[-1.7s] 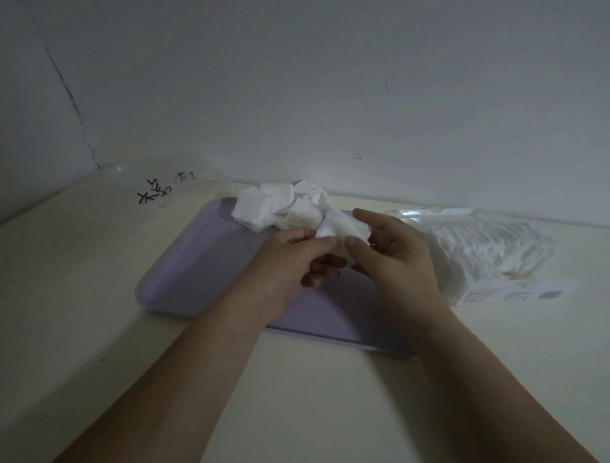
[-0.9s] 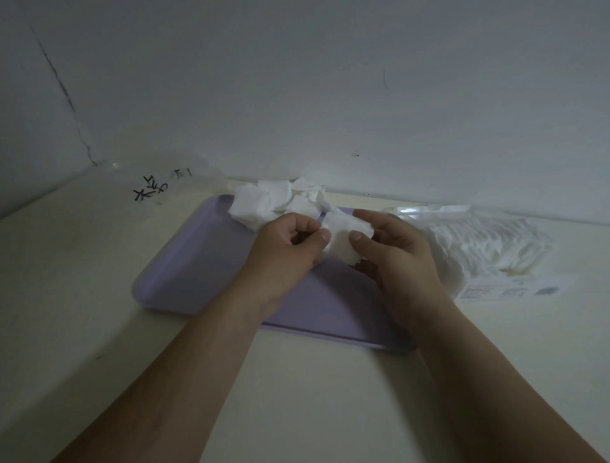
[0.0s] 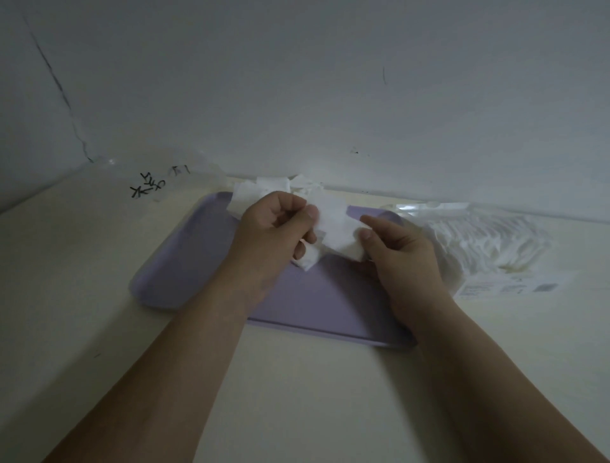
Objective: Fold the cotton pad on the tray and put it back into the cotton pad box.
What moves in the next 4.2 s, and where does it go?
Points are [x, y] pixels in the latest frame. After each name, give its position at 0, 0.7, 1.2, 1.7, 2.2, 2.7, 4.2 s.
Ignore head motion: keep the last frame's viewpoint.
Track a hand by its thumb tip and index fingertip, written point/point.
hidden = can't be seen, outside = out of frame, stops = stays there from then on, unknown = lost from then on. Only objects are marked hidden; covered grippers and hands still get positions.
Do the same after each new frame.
stack of white cotton pads: [341, 231] [343, 232] [348, 244] [353, 241] [350, 238] [340, 247] [341, 241]
white cotton pad: [308, 256] [306, 251] [305, 248] [304, 257] [333, 248] [334, 260] hidden
left hand: [310, 213]/[307, 215] [326, 234]/[323, 235] [314, 253]/[290, 260] [302, 262]/[301, 257] [324, 247]/[328, 231] [326, 252]/[326, 244] [334, 261]/[325, 254]
right hand: [362, 230]/[358, 216] [349, 232]/[346, 222] [346, 252]/[356, 213] [359, 242]/[363, 214] [351, 251]/[359, 217] [356, 251]/[351, 225] [348, 251]/[364, 218]

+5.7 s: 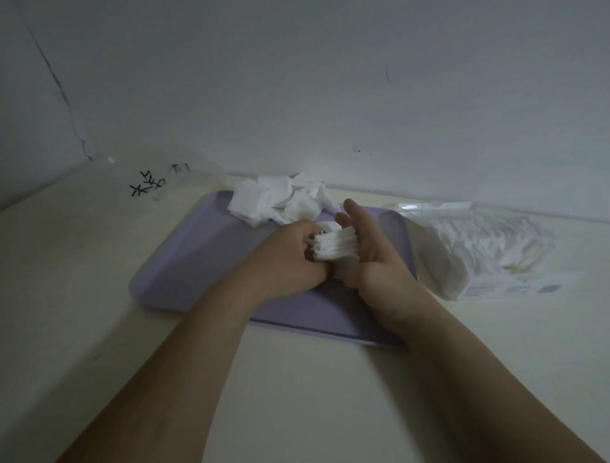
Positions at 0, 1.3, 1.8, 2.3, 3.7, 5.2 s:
stack of white cotton pads: [335, 244] [356, 229] [340, 245] [358, 209] hidden hidden
left hand: [336, 266]/[334, 247] [328, 253]/[336, 244] [332, 255]/[320, 238] [364, 241]/[358, 208] [481, 248]/[492, 246] [264, 211]/[276, 186]
right hand: [345, 280]/[343, 208] [355, 237]/[378, 208] [345, 249]/[352, 220] [363, 234]/[380, 180] [499, 258]/[523, 264] [300, 186]/[303, 183]

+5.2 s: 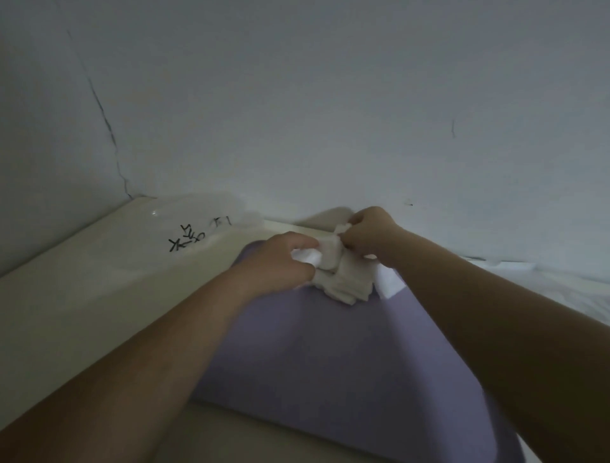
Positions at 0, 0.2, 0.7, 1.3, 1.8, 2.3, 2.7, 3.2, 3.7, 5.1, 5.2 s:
stack of white cotton pads: [345, 233] [354, 235] [416, 290] [405, 343] [418, 358] [422, 361] [420, 357] [414, 357] [426, 346] [440, 331] [439, 331]
left hand: [308, 271]/[320, 242] [309, 269]/[325, 257] [344, 311]/[337, 300] [388, 352]/[407, 309] [392, 363]/[387, 347] [387, 351]/[392, 353] [399, 372]/[398, 339] [395, 360]/[403, 351] [393, 354]/[418, 339] [359, 289]/[360, 268] [354, 282]/[354, 263]
right hand: [344, 240]/[346, 234] [348, 236]/[358, 216] [419, 299]/[422, 270] [412, 361]/[407, 328] [428, 363]/[427, 334] [442, 356]/[451, 363] [449, 352]/[451, 359] [443, 358]/[445, 364] [423, 358]/[427, 333] [450, 335]/[452, 347] [450, 335]/[452, 349]

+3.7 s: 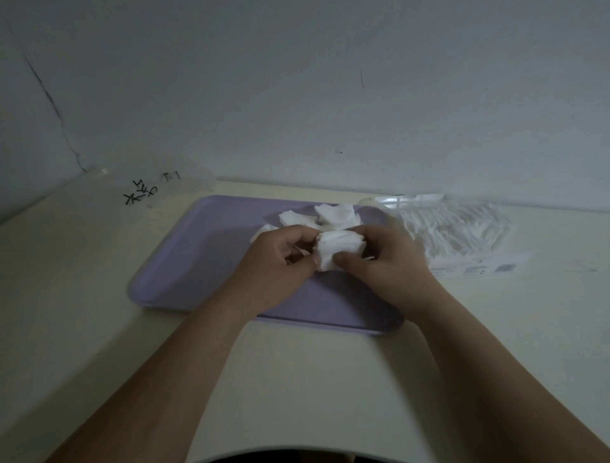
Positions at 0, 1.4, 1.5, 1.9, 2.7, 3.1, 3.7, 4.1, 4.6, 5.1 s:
stack of white cotton pads: [338, 248] [349, 237] [348, 237] [348, 235] [329, 244] [325, 249] [326, 233] [330, 232] [334, 239] [346, 242]
white cotton pad: hidden [300, 222] [298, 220] [298, 232] [319, 245] hidden hidden hidden hidden hidden
white cotton pad: hidden hidden hidden [323, 277] [323, 277] [323, 277] [323, 277] [323, 277] [323, 277] [323, 290]
left hand: [315, 258]/[329, 241] [284, 211]/[288, 197] [278, 203]/[280, 192] [283, 216]/[295, 219] [318, 249]/[312, 232] [319, 253]/[313, 231] [320, 243]/[318, 231] [329, 252]/[326, 225] [317, 257]/[337, 224] [321, 282]/[318, 280]
right hand: [337, 258]/[341, 241] [356, 238]/[358, 247] [356, 238]/[357, 248] [353, 233]/[359, 246] [338, 238]/[330, 240] [342, 230]/[329, 243] [329, 249]/[332, 214] [334, 250]/[346, 209] [343, 252]/[339, 214] [348, 247]/[352, 229]

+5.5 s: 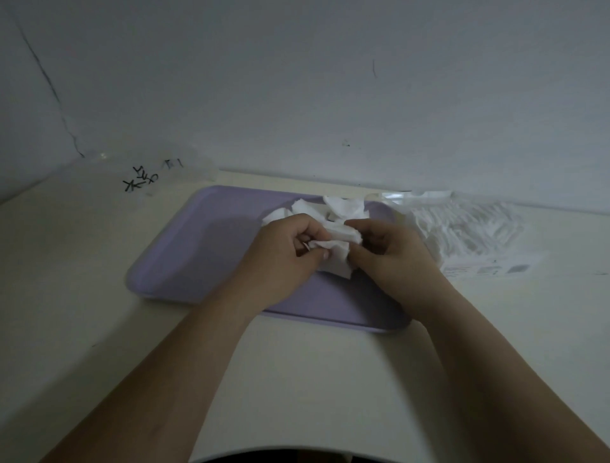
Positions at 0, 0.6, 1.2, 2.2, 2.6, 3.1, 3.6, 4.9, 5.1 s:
white cotton pad: [275, 218] [300, 240] [304, 236] [328, 251] hidden hidden hidden hidden hidden
white cotton pad: [309, 209] [309, 209] [309, 209] [309, 209] [300, 217] [273, 213] [296, 199] [318, 251] [314, 249]
left hand: [325, 251]/[326, 246] [304, 242]/[290, 242] [308, 229]/[304, 234] [322, 242]/[314, 232] [290, 224]/[275, 220] [270, 222]/[268, 201] [283, 203]/[281, 172] [314, 244]/[322, 231] [313, 245]/[319, 234]
right hand: [349, 246]/[342, 229] [343, 257]/[331, 217] [354, 245]/[341, 219] [334, 250]/[342, 219] [347, 248]/[351, 212] [350, 246]/[357, 215] [351, 240]/[361, 207] [339, 243]/[346, 219] [322, 257]/[338, 217]

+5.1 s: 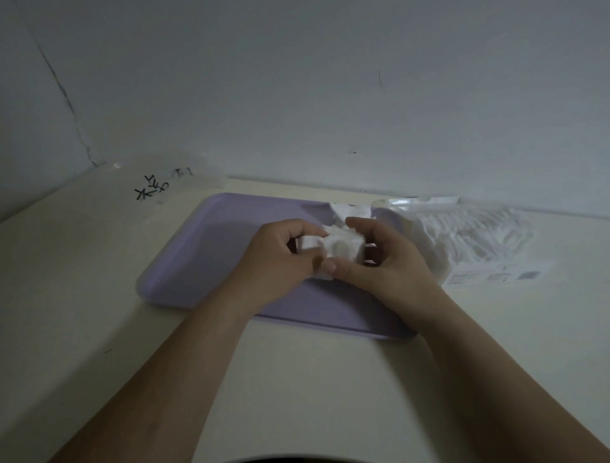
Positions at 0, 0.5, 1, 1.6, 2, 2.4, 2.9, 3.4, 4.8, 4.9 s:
stack of white cotton pads: [341, 249] [347, 245] [341, 248] [342, 252] [348, 247] [345, 247] [341, 247] [339, 250] [503, 207] [557, 202]
white cotton pad: [322, 256] [337, 245] hidden hidden hidden hidden hidden hidden hidden hidden
white cotton pad: hidden hidden hidden [283, 237] [293, 236] [334, 251] hidden hidden hidden hidden
left hand: [321, 252]/[327, 241] [331, 242]/[332, 233] [328, 252]/[313, 256] [277, 239]/[260, 239] [279, 241]/[279, 221] [322, 256]/[327, 243] [329, 264]/[317, 264] [339, 281]/[334, 244] [478, 205]/[476, 196] [479, 211]/[484, 194]
right hand: [331, 264]/[346, 224] [342, 253]/[356, 218] [348, 257]/[352, 218] [336, 263]/[349, 220] [346, 252]/[363, 216] [349, 254]/[363, 219] [325, 269]/[345, 221] [340, 263]/[342, 214] [515, 211]/[497, 220] [561, 205]/[552, 217]

